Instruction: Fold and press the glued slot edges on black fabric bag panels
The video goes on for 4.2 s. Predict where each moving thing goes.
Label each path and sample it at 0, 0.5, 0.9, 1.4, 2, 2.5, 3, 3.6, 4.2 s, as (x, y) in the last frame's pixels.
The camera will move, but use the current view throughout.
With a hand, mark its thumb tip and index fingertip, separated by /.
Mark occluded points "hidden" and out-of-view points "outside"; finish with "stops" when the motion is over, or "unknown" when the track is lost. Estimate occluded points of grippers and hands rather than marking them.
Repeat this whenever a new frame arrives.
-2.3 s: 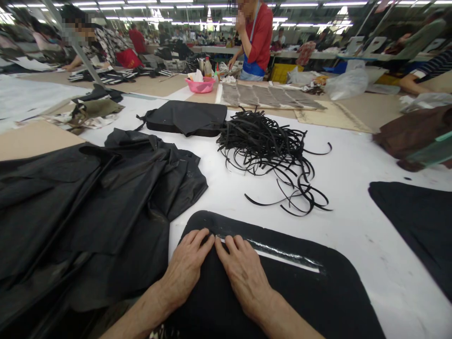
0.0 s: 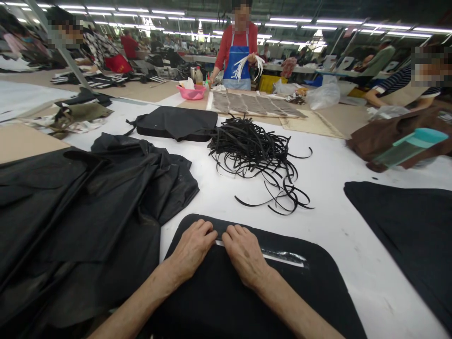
left hand: (212, 239)/(215, 242) (213, 234)/(216, 237) (212, 234)/(215, 236) (214, 231)/(214, 237) (210, 230)/(212, 235) (219, 246)/(225, 246) (226, 253)/(245, 240) (208, 240)/(222, 227) (234, 253)/(249, 245)
right hand: (229, 243)/(226, 246) (230, 237)/(228, 239) (246, 244)/(243, 247) (255, 242)/(254, 249) (257, 240)/(255, 246) (260, 240)/(256, 245) (260, 240)/(257, 244) (261, 242)/(256, 246) (266, 248)/(259, 237)

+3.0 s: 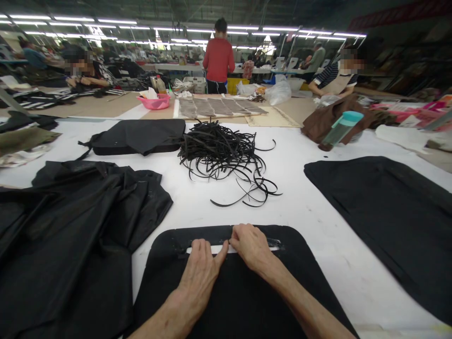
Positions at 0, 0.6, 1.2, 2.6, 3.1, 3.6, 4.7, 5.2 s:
left hand: (205, 261)/(224, 242) (185, 253)/(199, 235) (214, 259)/(228, 246) (217, 262)/(233, 245) (226, 259)/(239, 244) (244, 256)/(258, 242) (252, 255)/(273, 242) (256, 260)/(277, 243)
right hand: (237, 237)/(235, 242) (238, 239)/(234, 244) (243, 244)/(236, 235) (271, 238)/(268, 244) (271, 238)/(266, 242) (270, 239)/(267, 242) (281, 244)/(284, 240) (291, 258)/(290, 261)

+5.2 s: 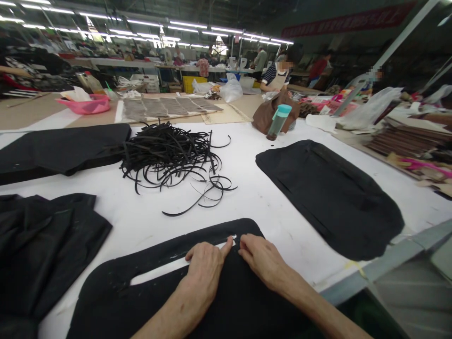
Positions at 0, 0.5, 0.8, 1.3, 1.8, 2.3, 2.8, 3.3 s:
black slotted fabric panel: (189, 297) (190, 298) (189, 301) (191, 299) (179, 310) (173, 309) (174, 311) (178, 313)
left hand: (213, 263)/(231, 238) (204, 261)/(228, 235) (185, 265)/(202, 247) (182, 272)/(200, 251) (140, 328)/(156, 296) (135, 323)/(137, 300) (136, 324)/(139, 300) (128, 327)/(140, 302)
right hand: (244, 249)/(243, 253) (242, 243)/(243, 248) (227, 241)/(227, 244) (222, 239)/(225, 241) (178, 264)/(179, 268) (133, 275)/(133, 279) (134, 274)/(137, 273) (149, 250)/(152, 248)

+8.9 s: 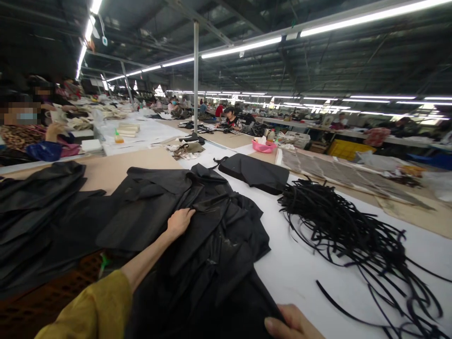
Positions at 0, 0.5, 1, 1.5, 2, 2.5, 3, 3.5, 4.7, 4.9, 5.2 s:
black fabric panel: (173, 287) (205, 319) outside outside (295, 319) (258, 250) stops
left hand: (195, 213)/(191, 214) (194, 213)/(190, 211) (225, 318)/(215, 279) (257, 326)/(244, 319) unknown

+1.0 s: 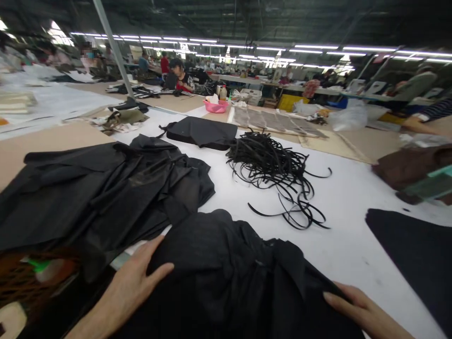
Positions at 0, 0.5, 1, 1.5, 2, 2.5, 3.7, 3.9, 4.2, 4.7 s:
black slotted fabric panel: hidden (316, 310) (296, 289) (296, 295) (307, 295) (295, 288) (282, 282) (280, 275) (278, 272) (285, 280)
black fabric panel: (194, 278) (233, 280) (200, 232) (172, 193) stops
left hand: (166, 253)/(160, 231) (184, 247)/(181, 247) unknown

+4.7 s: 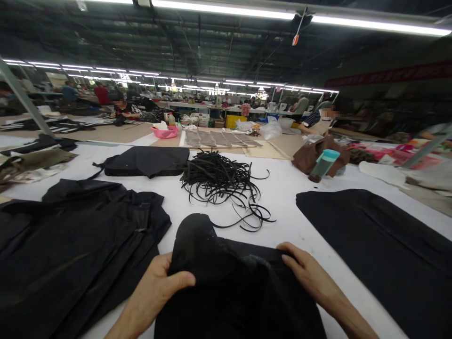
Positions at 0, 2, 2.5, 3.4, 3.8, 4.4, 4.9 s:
black slotted fabric panel: (237, 292) (239, 303) (240, 313) (219, 300) (220, 294) (210, 287) (211, 287)
right hand: (283, 253)/(277, 250) (239, 242)/(240, 253) (243, 239)/(242, 249) (266, 226)/(264, 236) (273, 228)/(273, 238) (260, 233)/(248, 227) (251, 245)/(256, 251)

